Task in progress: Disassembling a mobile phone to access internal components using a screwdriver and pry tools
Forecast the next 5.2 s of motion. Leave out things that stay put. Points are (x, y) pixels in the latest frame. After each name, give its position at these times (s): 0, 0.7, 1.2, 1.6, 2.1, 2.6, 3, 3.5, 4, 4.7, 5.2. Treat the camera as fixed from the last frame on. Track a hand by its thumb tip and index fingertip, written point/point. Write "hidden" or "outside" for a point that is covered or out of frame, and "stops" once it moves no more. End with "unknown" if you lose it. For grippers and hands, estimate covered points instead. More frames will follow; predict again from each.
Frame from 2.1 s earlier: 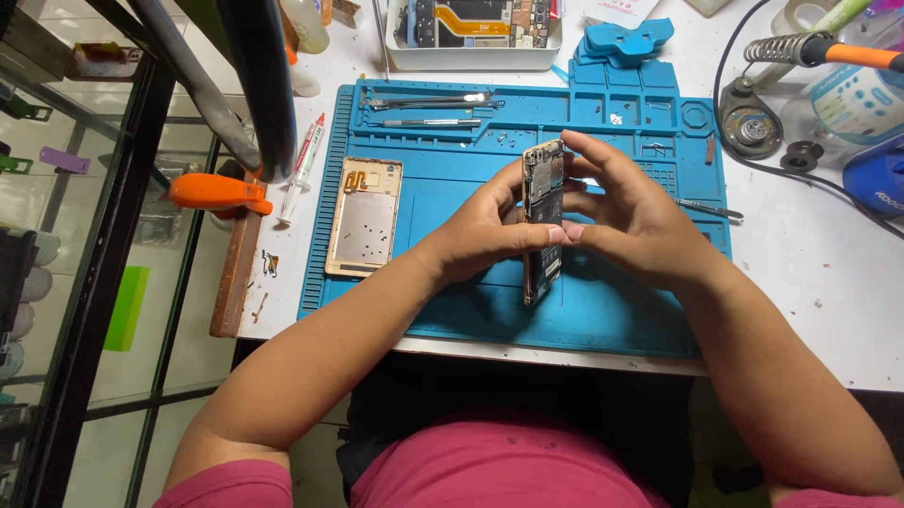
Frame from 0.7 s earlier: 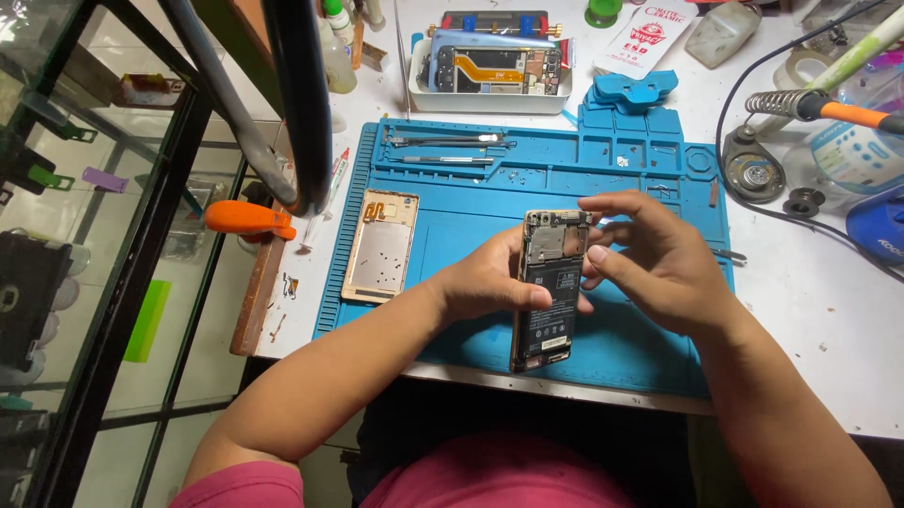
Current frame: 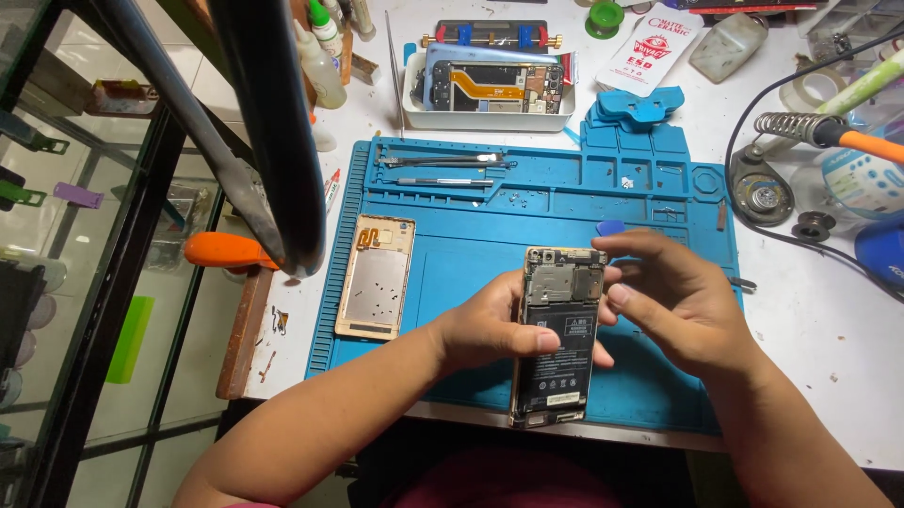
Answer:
black and silver motherboard cover: (564, 278) (559, 289) (558, 292) (556, 292) (561, 293) (565, 295) (566, 293) (564, 293) (566, 299) hidden hidden
left hand: (556, 341)/(613, 276) (561, 333)/(617, 306) (556, 335)/(616, 310) (562, 335)/(614, 305) (587, 356)/(591, 332) (609, 365)/(624, 292) (593, 363)/(607, 284) (590, 368)/(608, 297) (595, 379)/(618, 324) (584, 394)/(613, 291) (585, 394)/(611, 298)
right hand: (615, 295)/(601, 246) (605, 320)/(588, 266) (599, 321)/(582, 267) (600, 316)/(583, 264) (583, 310)/(590, 279) (583, 317)/(598, 310) (585, 324)/(588, 317) (580, 326)/(583, 323) (578, 336)/(578, 320) (585, 377)/(586, 365) (581, 369)/(588, 367)

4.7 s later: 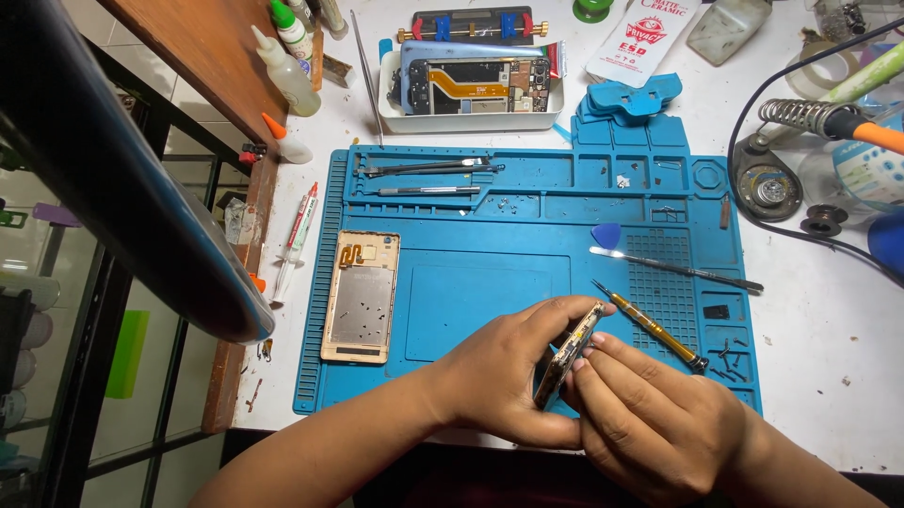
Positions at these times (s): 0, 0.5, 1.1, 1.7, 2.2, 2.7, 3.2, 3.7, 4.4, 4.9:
opened smartphone with black battery: (564, 360) (563, 361) (554, 343) (553, 338) (559, 342) (556, 353) (557, 389) (559, 398) (559, 404) (555, 395)
left hand: (580, 425)/(608, 311) (581, 425)/(606, 318) (591, 454)/(583, 280) (600, 439)/(569, 269) (588, 382)/(568, 271) (588, 405)/(589, 294) (574, 477)/(619, 320) (569, 483)/(626, 323) (559, 483)/(627, 329) (580, 422)/(629, 323)
right hand: (579, 413)/(581, 396) (575, 402)/(583, 398) (556, 400)/(588, 378) (565, 378)/(581, 365) (571, 397)/(578, 379) (562, 400)/(584, 403) (593, 380)/(611, 381) (599, 376)/(615, 377) (609, 364)/(634, 372) (648, 292)/(670, 291)

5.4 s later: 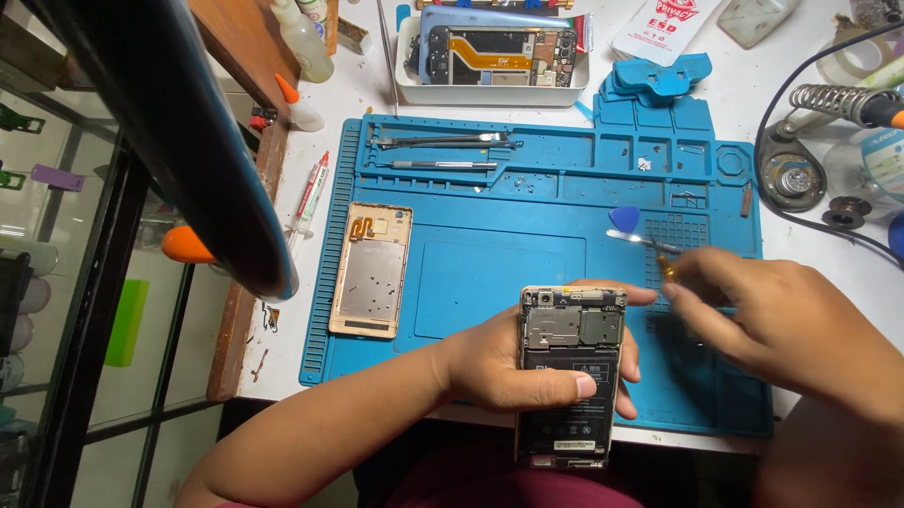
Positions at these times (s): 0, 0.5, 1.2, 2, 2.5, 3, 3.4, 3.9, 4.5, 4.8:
opened smartphone with black battery: (569, 375) (572, 373) (575, 373) (574, 371) (576, 366) (584, 376) (577, 360) (581, 361) (582, 352) (580, 348)
gold precision screwdriver: (668, 268) (741, 287) (770, 384) (727, 386) (706, 361) (725, 335) (735, 327) (744, 326) (735, 312) (730, 303)
black and silver motherboard cover: (572, 322) (574, 320) (578, 321) (578, 321) (578, 312) (584, 323) (580, 303) (584, 304) (583, 296) (579, 293)
left hand: (591, 384)/(649, 301) (594, 383)/(650, 301) (598, 380)/(648, 301) (599, 378)/(644, 300) (600, 366)/(635, 289) (609, 378)/(654, 309) (602, 356)/(639, 287) (605, 358)/(641, 288) (604, 349)/(637, 275) (601, 342)/(630, 269)
right hand: (676, 302)/(674, 282) (764, 360)/(744, 296) (725, 417)/(691, 373) (679, 413)/(663, 373) (633, 389)/(792, 404) (734, 360)/(630, 329) (683, 341)/(754, 327) (705, 343)/(759, 301) (709, 324)/(757, 315) (704, 319)/(756, 307)

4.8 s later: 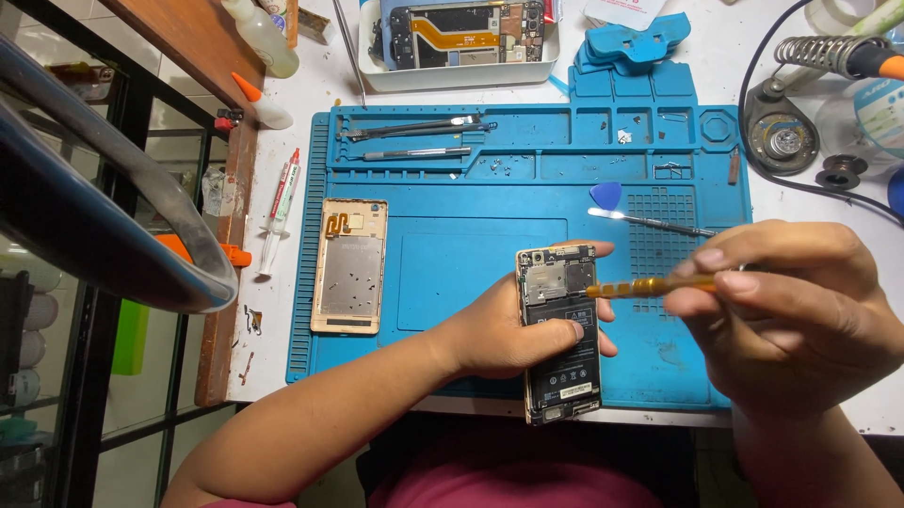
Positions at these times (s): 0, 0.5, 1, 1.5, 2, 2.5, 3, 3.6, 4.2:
opened smartphone with black battery: (559, 333) (555, 308) (555, 312) (558, 315) (555, 317) (528, 293) stops
gold precision screwdriver: (661, 286) (639, 256) (647, 270) (643, 265) (641, 263) (632, 263) (627, 271) (611, 270) (599, 260)
black and silver motherboard cover: (557, 277) (552, 256) (552, 259) (556, 261) (551, 261) (526, 243) stops
left hand: (579, 326)/(608, 249) (576, 302)/(598, 229) (582, 308)/(602, 235) (580, 312)/(607, 237) (576, 310)/(600, 241) (540, 287)/(571, 203) stops
right hand: (675, 298)/(726, 282) (664, 258)/(697, 216) (669, 288)/(702, 250) (654, 274)/(723, 240) (676, 271)/(706, 223) (668, 277)/(651, 256) (640, 284)/(661, 266) (652, 255)/(640, 264) (615, 251)/(622, 244)

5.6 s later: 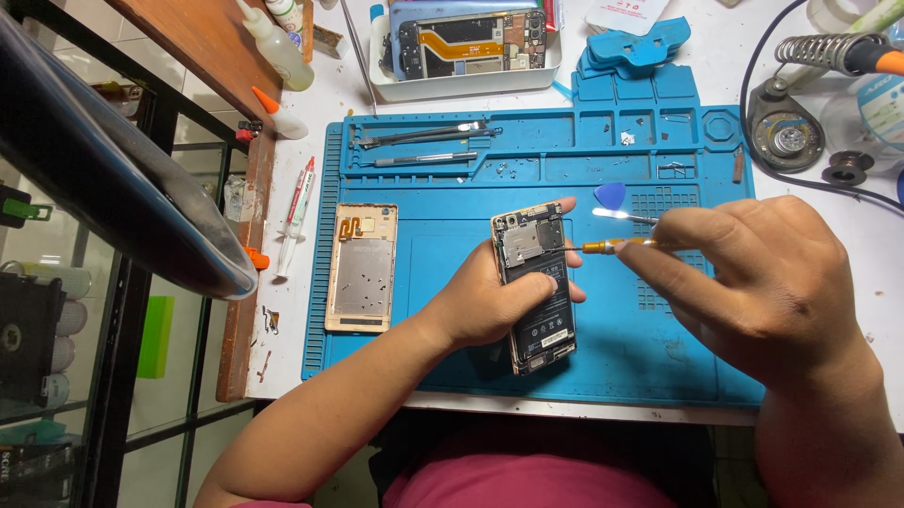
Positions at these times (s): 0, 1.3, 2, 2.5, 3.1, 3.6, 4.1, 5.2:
opened smartphone with black battery: (535, 286) (576, 323) (579, 326) (565, 317) (557, 320) (561, 316) (561, 290) (572, 313)
gold precision screwdriver: (627, 246) (394, 244) (414, 248) (415, 241) (408, 238) (411, 232) (574, 119) (612, 320)
black and silver motherboard cover: (530, 237) hidden hidden hidden hidden hidden (556, 238) (571, 265)
left hand: (548, 279)/(572, 204) (591, 280)/(595, 286) (584, 274)/(605, 288) (576, 283)/(580, 303) (570, 289)/(567, 307) (574, 290)/(578, 308) (576, 281)/(583, 287) (584, 313)/(626, 238)
right hand: (649, 234)/(625, 245) (406, 224)/(406, 230) (432, 225)/(440, 240) (437, 210)/(457, 231) (418, 215)/(421, 216) (427, 215)/(429, 217) (586, 149)/(565, 105) (586, 295)/(579, 259)

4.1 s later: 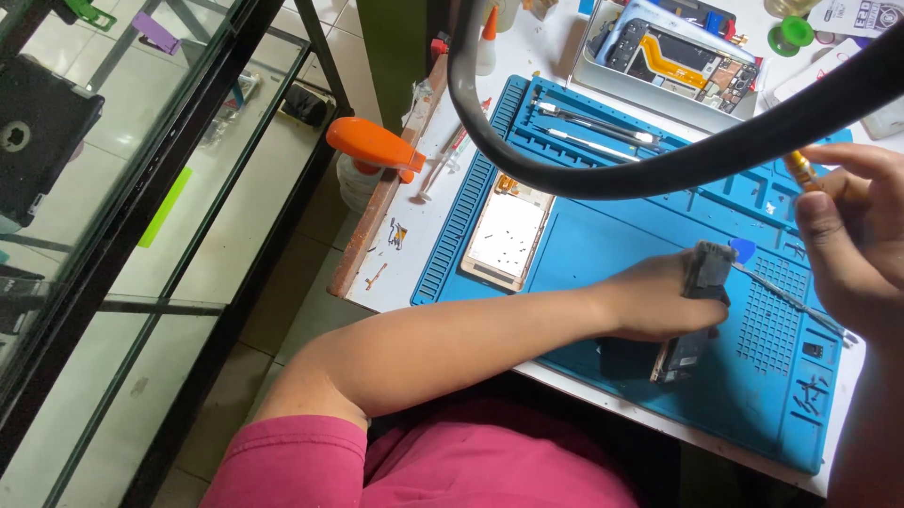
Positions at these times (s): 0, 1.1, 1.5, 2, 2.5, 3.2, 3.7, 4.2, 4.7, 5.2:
opened smartphone with black battery: (694, 313) (699, 337) stops
gold precision screwdriver: (804, 172) (772, 354) (750, 369) (778, 372) outside outside outside outside outside (803, 293)
black and silver motherboard cover: (710, 267) (712, 295) (732, 296) (767, 287) (840, 255) (826, 259) (827, 259) (830, 261) (829, 264) (751, 293)
left hand: (725, 310)/(712, 319) (716, 341)/(767, 291) (719, 339)/(770, 296) (729, 341)/(762, 297) (729, 345)/(759, 301) stops
right hand: (800, 202)/(801, 157) (745, 325)/(762, 292) (769, 325)/(758, 305) (784, 315)/(794, 303) (874, 268)/(867, 280) (865, 272)/(855, 280) (868, 273)/(857, 281) (870, 274)/(862, 284) (871, 277)/(860, 288) (791, 311)/(785, 314)

